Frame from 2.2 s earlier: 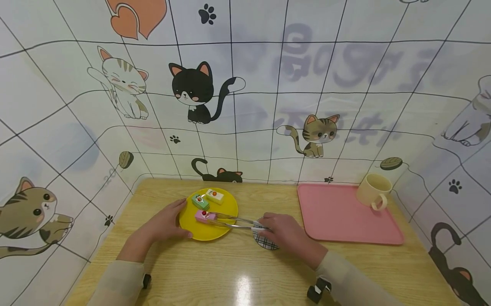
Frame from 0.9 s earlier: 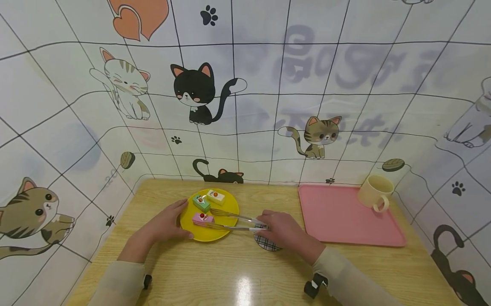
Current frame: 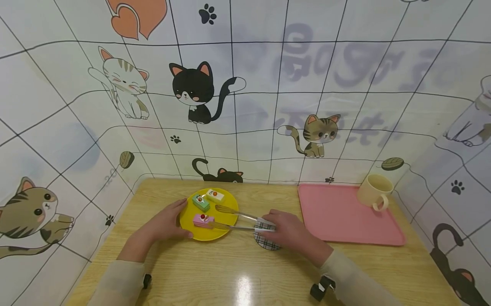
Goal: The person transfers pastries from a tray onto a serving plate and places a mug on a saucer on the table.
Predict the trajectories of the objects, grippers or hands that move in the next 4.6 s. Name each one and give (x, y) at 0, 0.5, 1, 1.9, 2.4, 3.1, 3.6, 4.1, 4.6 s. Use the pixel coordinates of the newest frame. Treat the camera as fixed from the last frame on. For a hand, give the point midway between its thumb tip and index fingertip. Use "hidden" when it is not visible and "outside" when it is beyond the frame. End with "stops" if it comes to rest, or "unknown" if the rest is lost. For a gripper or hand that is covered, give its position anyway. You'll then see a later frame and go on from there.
metal tongs: (249, 222) (264, 222) (281, 227) (321, 233) (339, 235) (354, 241) (360, 244) stops
right hand: (264, 227) (280, 228) (297, 235) (335, 245) (349, 247) (367, 254) (374, 256) stops

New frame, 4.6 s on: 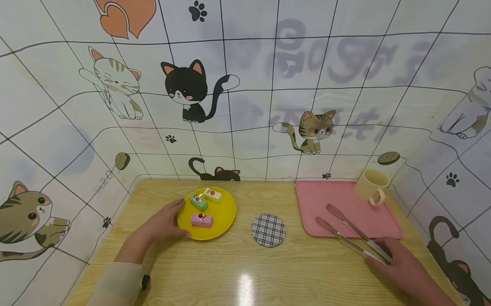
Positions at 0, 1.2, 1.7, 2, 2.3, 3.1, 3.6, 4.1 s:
right hand: (372, 250) (390, 197) (386, 193) stops

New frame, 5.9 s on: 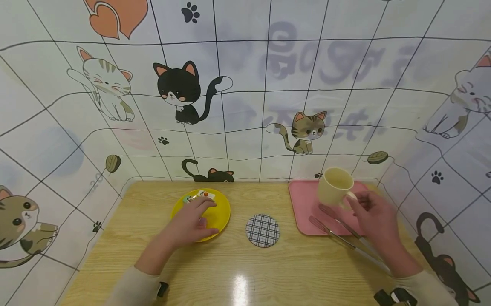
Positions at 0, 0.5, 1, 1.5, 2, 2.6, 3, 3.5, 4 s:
pale yellow mug: (335, 187) (320, 192) (309, 197) (298, 202) (286, 210) (278, 214) (273, 217) (269, 219) (267, 220)
left hand: (220, 219) (239, 223) (250, 227) (253, 228) stops
right hand: (354, 199) (340, 203) (329, 208) (317, 214) (306, 219) (298, 224) (292, 226) (288, 229) (286, 230)

